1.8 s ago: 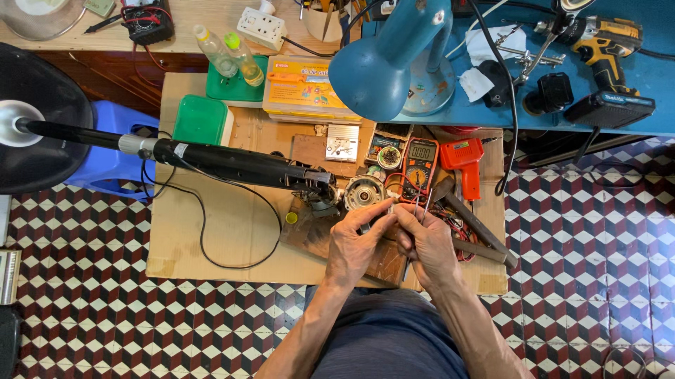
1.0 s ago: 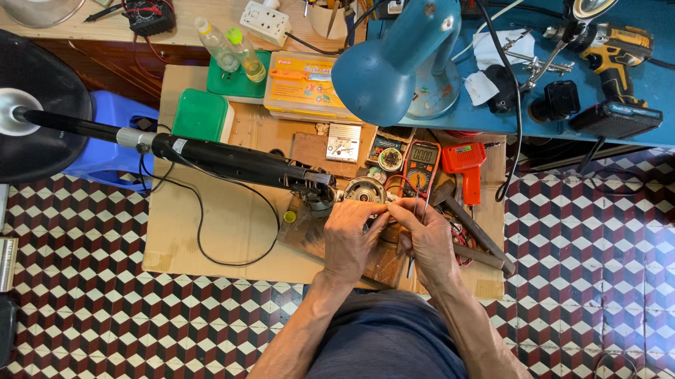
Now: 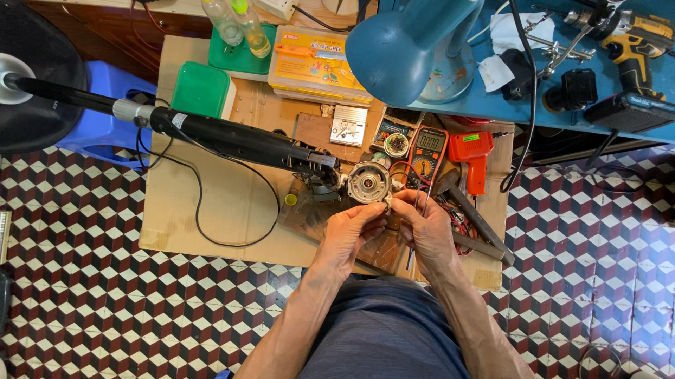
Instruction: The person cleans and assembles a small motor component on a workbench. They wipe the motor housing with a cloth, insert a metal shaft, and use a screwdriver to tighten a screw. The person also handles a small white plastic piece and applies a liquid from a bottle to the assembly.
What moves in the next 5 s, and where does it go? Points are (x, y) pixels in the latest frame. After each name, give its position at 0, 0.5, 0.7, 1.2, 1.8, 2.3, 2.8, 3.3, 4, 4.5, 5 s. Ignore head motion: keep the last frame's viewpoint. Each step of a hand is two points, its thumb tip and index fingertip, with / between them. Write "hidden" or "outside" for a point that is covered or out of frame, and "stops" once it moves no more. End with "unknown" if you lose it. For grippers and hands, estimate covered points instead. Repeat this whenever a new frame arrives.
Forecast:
metal tweezers: (417, 223) (413, 225) (412, 226) (415, 222) (411, 220) (410, 218) (409, 220) (411, 218) (416, 215) (409, 210) (410, 205)
right hand: (398, 202)/(396, 200) (397, 209)/(391, 208) (394, 210)/(388, 210) (396, 206)/(390, 209) (389, 207)/(386, 206) (391, 205)/(386, 205) (385, 205)/(383, 206) (389, 201)/(385, 205) (394, 200)/(391, 200) (393, 205)/(395, 211) (389, 200)/(388, 209)

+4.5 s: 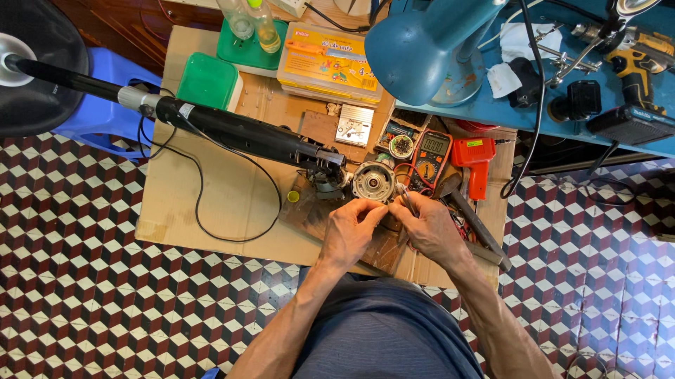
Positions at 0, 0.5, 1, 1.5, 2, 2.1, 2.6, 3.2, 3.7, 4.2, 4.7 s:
metal tweezers: (410, 211) (412, 205) (407, 206) (409, 205) (415, 200) (417, 198) (412, 212) (404, 211) (405, 206) stops
small brass motor component: (388, 207) (385, 200) (380, 197) (379, 192) (386, 197) (385, 193) (379, 191) (376, 196) (377, 187) (376, 184) (381, 180)
left hand: (381, 209)/(380, 210) (378, 203)/(378, 205) (375, 198)/(378, 203) (374, 193)/(378, 198) (379, 196)/(377, 197) (376, 189)/(380, 195) (362, 189)/(369, 194) (368, 194)/(373, 198) (369, 193)/(373, 192) (367, 188)/(372, 186) (373, 183)/(375, 183)
right hand: (395, 205)/(396, 211) (392, 199)/(389, 209) (385, 197)/(381, 206) (386, 196)/(381, 201) (391, 197)/(392, 205) (392, 193)/(391, 201) (397, 190)/(392, 197) (380, 196)/(379, 205) (382, 190)/(379, 199) (384, 187)/(379, 193) (387, 184)/(383, 190)

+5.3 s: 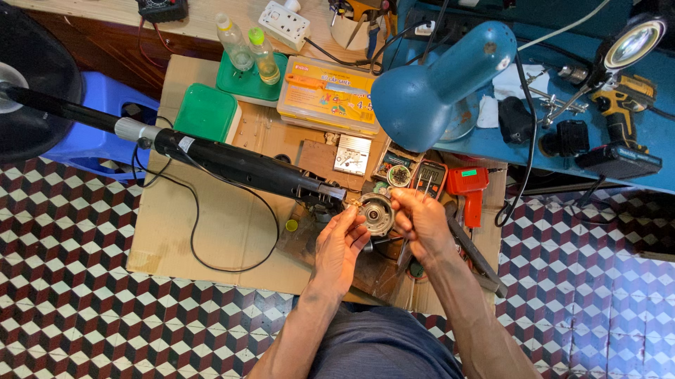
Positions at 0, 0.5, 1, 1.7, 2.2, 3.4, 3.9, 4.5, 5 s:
metal tweezers: (423, 205) (411, 184) (400, 165) (341, 168) (338, 175) (371, 201) (376, 217) (379, 220) (386, 223)
small brass motor component: (356, 204) (343, 208) (327, 206) (279, 188) (274, 183) (339, 192) (342, 200) (350, 214) (352, 213)
left hand: (348, 212)/(353, 212) (336, 216)/(342, 217) (319, 213)/(328, 216) (273, 194)/(283, 199) (267, 188)/(278, 192) (332, 198)/(344, 199) (337, 210)/(344, 205) (344, 219)/(346, 219) (348, 219)/(350, 220)
right hand: (398, 190)/(397, 198) (404, 133)/(409, 134) (402, 149)/(399, 153) (351, 165)/(338, 159) (349, 170)/(347, 172) (348, 186)/(346, 188) (352, 202)/(350, 206) (357, 221)/(357, 225) (362, 204)/(355, 212)

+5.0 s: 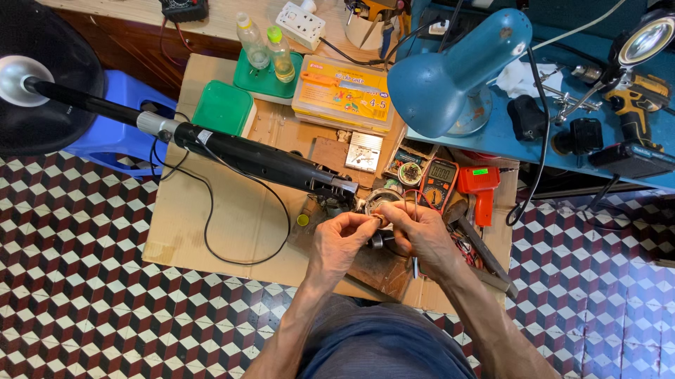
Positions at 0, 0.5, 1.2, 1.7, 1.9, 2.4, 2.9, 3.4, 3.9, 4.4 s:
small brass motor component: (378, 217) (381, 226) (381, 208) (384, 209) (387, 210) (386, 208) (391, 213) (385, 214) (385, 225) (388, 220)
left hand: (374, 223)/(375, 225) (378, 232)/(375, 231) (373, 214)/(377, 215) (378, 215)/(382, 216) (383, 215)/(384, 218) (380, 214)/(383, 216) (387, 216)/(387, 216) (381, 218)/(384, 220) (378, 231)/(375, 229) (382, 224)/(380, 225)
right hand: (388, 209)/(379, 216) (386, 221)/(387, 227) (390, 210)/(387, 211) (392, 210)/(387, 215) (395, 213)/(392, 217) (393, 214)/(389, 219) (400, 212)/(398, 216) (393, 214)/(392, 219) (387, 227)/(391, 230) (393, 220)/(395, 222)

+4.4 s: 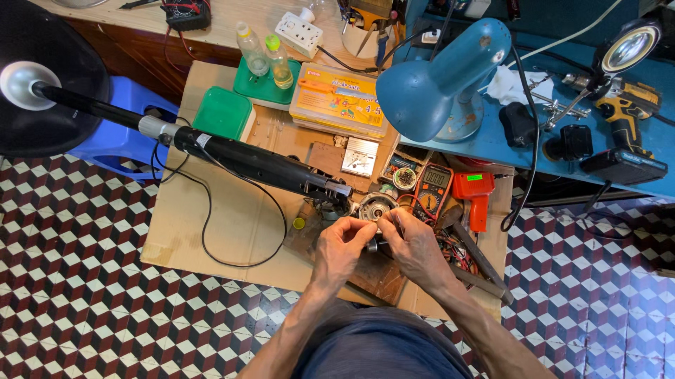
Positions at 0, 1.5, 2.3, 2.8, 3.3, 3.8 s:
metal tweezers: (402, 232) (378, 222) (384, 217) (378, 199) stops
small brass motor component: (378, 223) (357, 207) (350, 181) (362, 174) stops
left hand: (372, 227)/(371, 228) (351, 208)/(350, 212) (345, 180)/(346, 184) (356, 173)/(356, 170) stops
right hand: (382, 223)/(385, 226) (362, 208)/(366, 215) (373, 191)/(371, 200) (367, 179)/(363, 185) stops

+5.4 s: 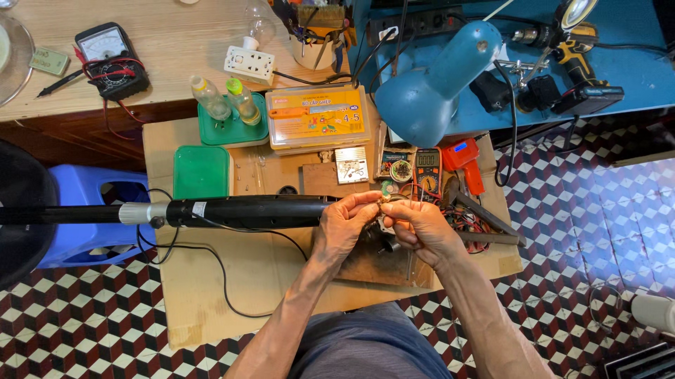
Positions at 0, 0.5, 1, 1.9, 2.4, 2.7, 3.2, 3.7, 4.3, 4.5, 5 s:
metal tweezers: (416, 227) (422, 240) (443, 245) (481, 255) (485, 239) (485, 264) (477, 276) (486, 276) (469, 281) (453, 283) (419, 269)
small brass motor component: (381, 202) (373, 224) (430, 255) (450, 245) (462, 219) (465, 240) (459, 251) (462, 252) (439, 246) (423, 253) (392, 245)
left hand: (374, 208)/(379, 197) (366, 230)/(367, 214) (415, 254)/(425, 255) (443, 245)/(446, 246) (386, 123)/(380, 127) (381, 116)/(374, 114) (377, 119)/(372, 109) (373, 121)/(370, 106) (432, 253)/(432, 242) (423, 261)/(420, 251) (393, 248)/(391, 245)
right hand: (389, 206)/(390, 218) (395, 234)/(394, 236) (448, 274)/(439, 261) (457, 259)/(455, 241) (466, 226)/(463, 218) (470, 249)/(467, 243) (464, 261)/(459, 254) (471, 261)/(460, 254) (455, 249)/(440, 257) (432, 253)/(429, 274) (402, 245)/(395, 250)

